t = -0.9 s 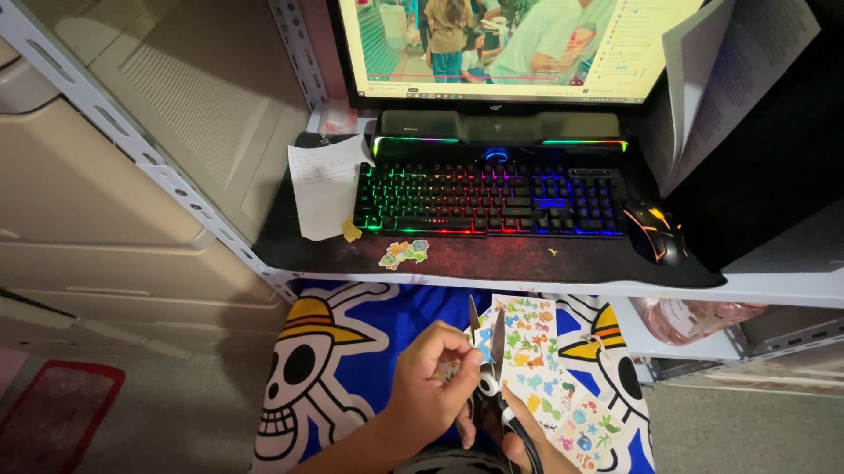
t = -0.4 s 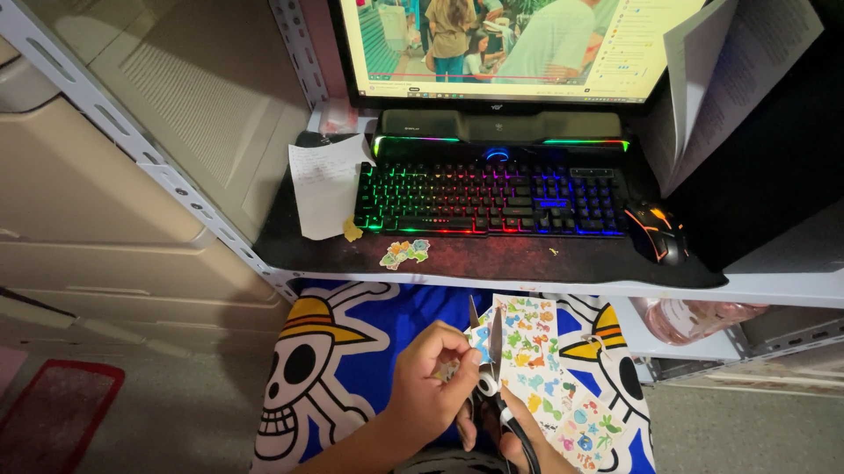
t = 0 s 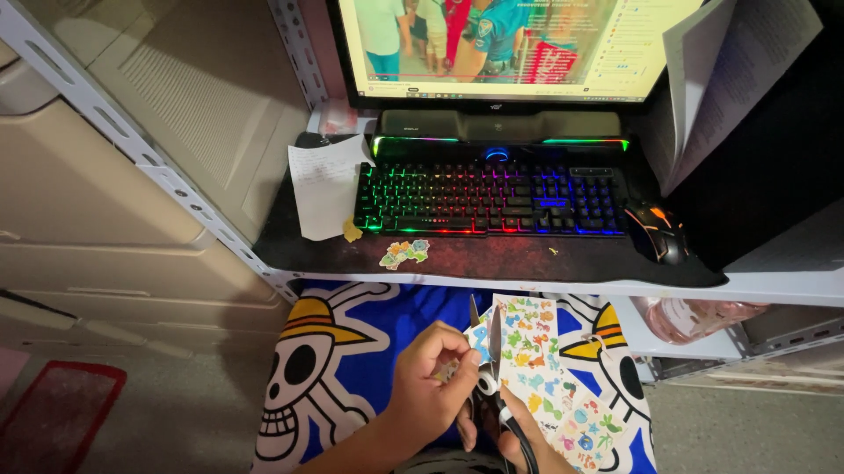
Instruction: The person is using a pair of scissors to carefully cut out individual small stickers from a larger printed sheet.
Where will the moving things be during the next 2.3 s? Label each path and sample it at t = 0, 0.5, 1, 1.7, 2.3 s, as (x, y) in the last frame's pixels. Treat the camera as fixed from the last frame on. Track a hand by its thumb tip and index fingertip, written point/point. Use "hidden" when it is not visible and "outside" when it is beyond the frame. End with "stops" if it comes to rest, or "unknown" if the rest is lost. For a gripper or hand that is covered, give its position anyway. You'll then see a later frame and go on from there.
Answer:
black and white scissors: (489, 383) (491, 382) (492, 382) (490, 387) (506, 378)
small paper piece with blue sticker: (479, 341) (479, 342) (478, 341) (479, 343) (424, 326)
left hand: (473, 354)/(462, 366) (475, 356)/(464, 368) (478, 355)/(464, 368) (473, 353)/(464, 366) (422, 335)/(419, 342)
right hand: (506, 434)/(452, 413) (510, 432)/(482, 372) (509, 434)/(450, 408) (505, 436)/(466, 438) (501, 421)/(477, 380)

